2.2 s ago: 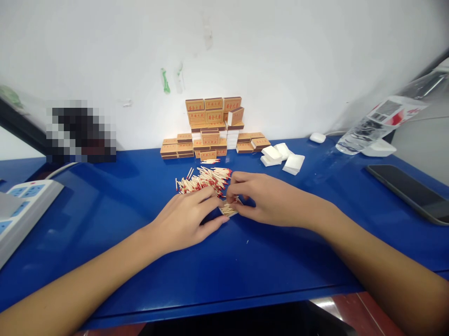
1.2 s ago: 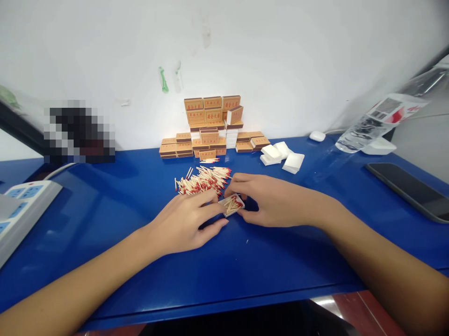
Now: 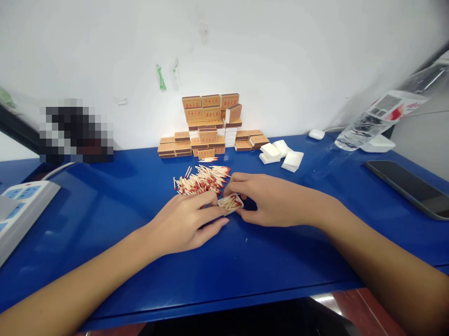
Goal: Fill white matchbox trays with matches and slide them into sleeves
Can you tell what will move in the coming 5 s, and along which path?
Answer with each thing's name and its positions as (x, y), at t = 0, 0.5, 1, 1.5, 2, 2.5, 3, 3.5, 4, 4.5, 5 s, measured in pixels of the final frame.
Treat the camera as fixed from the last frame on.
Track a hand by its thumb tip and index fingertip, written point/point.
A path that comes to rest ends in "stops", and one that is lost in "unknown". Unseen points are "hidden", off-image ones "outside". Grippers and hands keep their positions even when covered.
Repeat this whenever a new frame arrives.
white matchbox tray with matches: (231, 203) (230, 204) (230, 205) (229, 205) (228, 205) (226, 206) (233, 218) (235, 217) (233, 215) (222, 212) (222, 213)
red-tipped match: hidden hidden hidden hidden hidden hidden (238, 189) (237, 198) (237, 207) hidden hidden
left hand: (225, 220)/(229, 215) (226, 218)/(223, 205) (226, 222)/(232, 205) (225, 220)/(229, 203) (224, 217)/(228, 203) (222, 214)/(220, 199) (236, 245)/(218, 227) (229, 226)/(216, 224) (218, 208)/(221, 202) (226, 221)/(219, 206) (219, 224)/(212, 210)
right hand: (242, 210)/(230, 207) (242, 209)/(230, 208) (241, 210)/(231, 208) (233, 213)/(239, 206) (231, 217)/(243, 206) (241, 197)/(243, 196) (245, 192)/(248, 194) (239, 206)/(251, 209) (246, 212)/(263, 220) (237, 176)/(236, 175) (236, 179)/(238, 181)

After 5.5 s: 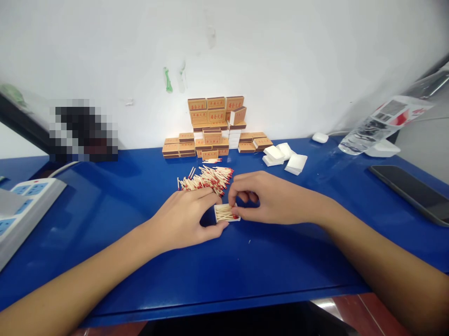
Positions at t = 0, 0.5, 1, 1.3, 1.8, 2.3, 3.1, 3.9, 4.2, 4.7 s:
right hand: (235, 210)/(235, 212) (231, 212)/(239, 213) (233, 212)/(237, 216) (232, 209)/(233, 212) (237, 212)/(240, 216) (234, 211)/(240, 217) (232, 217)/(236, 225) (237, 211)/(240, 216) (239, 208)/(242, 215) (218, 159)/(216, 161)

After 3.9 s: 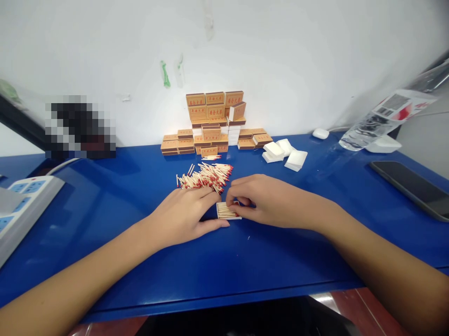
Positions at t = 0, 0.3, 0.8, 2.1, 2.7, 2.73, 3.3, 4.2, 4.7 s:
small bunch of red-tipped matches: (211, 157) (211, 157) (209, 157) (236, 166) (228, 206) (228, 206) (229, 205) (229, 208) hidden
left hand: (227, 222)/(215, 206) (227, 222)/(213, 207) (227, 222)/(215, 207) (227, 221)/(215, 207) (227, 221)/(213, 207) (227, 221)/(214, 207) (230, 224)/(215, 205) (222, 212)/(216, 216) (227, 215)/(221, 216)
right hand: (236, 207)/(239, 212) (238, 205)/(241, 212) (217, 156)/(215, 158) (242, 170)/(247, 170) (236, 209)/(238, 205) (237, 208)/(239, 205) (245, 195)/(245, 197) (241, 207)/(244, 211) (242, 208)/(243, 212)

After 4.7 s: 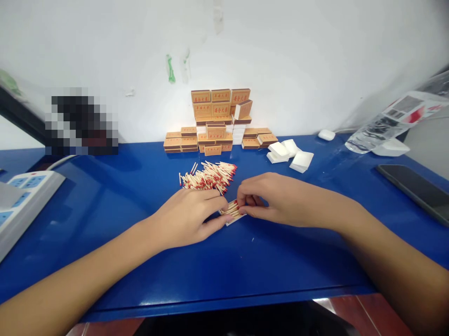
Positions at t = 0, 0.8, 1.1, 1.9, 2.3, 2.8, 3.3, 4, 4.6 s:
small bunch of red-tipped matches: hidden hidden hidden hidden hidden (225, 164) (233, 166) (226, 202) (227, 199)
left hand: (231, 216)/(224, 217) (227, 219)/(222, 215) (230, 220)/(226, 209) (228, 218)/(223, 206) (230, 223)/(226, 209) (229, 223)/(224, 210) (229, 223)/(224, 209) (226, 215)/(213, 207) (217, 202)/(215, 199)
right hand: (247, 208)/(247, 213) (246, 203)/(248, 208) (247, 205)/(249, 209) (247, 210)/(251, 214) (234, 161)/(234, 162) (230, 166)/(232, 165) (239, 171)/(243, 171) (238, 212)/(240, 208) (248, 210)/(254, 206)

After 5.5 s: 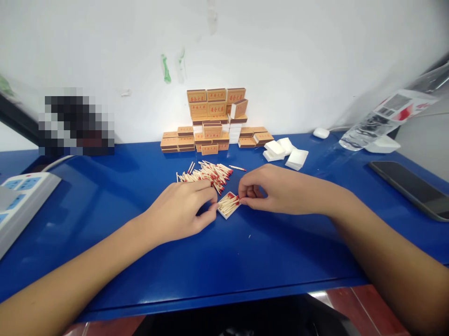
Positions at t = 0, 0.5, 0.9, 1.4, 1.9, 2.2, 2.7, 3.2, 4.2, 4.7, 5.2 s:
red-tipped match: (237, 168) (237, 168) (237, 168) (237, 168) (237, 168) (237, 168) (237, 168) (236, 169) (228, 200) hidden hidden
left hand: (213, 204)/(212, 208) (219, 208)/(221, 210) (222, 209)/(221, 208) (227, 210)/(225, 206) (225, 211)/(230, 204) (227, 215)/(231, 207) (227, 212)/(227, 204) (228, 215)/(221, 199) (223, 211)/(217, 198) (226, 211)/(222, 193) (227, 214)/(223, 199)
right hand: (247, 202)/(248, 206) (244, 199)/(243, 199) (244, 200)/(245, 203) (242, 204)/(245, 208) (249, 204)/(246, 208) (249, 203)/(244, 209) (242, 175)/(238, 176) (241, 169)/(242, 171) (235, 198)/(238, 199) (238, 184)/(240, 188) (229, 166)/(232, 168)

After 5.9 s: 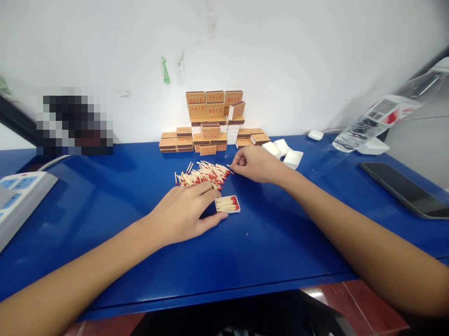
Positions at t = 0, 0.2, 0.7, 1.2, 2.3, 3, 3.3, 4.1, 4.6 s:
red-tipped match: (230, 168) (230, 168) (232, 169) (237, 171) (224, 201) (225, 199) (226, 199) hidden hidden
left hand: (224, 212)/(220, 198) (224, 212)/(219, 199) (225, 212)/(220, 198) (223, 212)/(217, 198) (217, 203)/(214, 197) (214, 200)/(212, 199) (216, 197)/(213, 199) (218, 198)/(223, 198) (217, 202)/(220, 200)
right hand: (236, 169)/(235, 171) (230, 168)/(235, 172) (237, 171)/(240, 173) (244, 174)/(244, 174) (243, 196)/(242, 194) (243, 200)/(237, 198) (238, 200)/(235, 198) (241, 197)/(236, 197) (234, 193)/(241, 201)

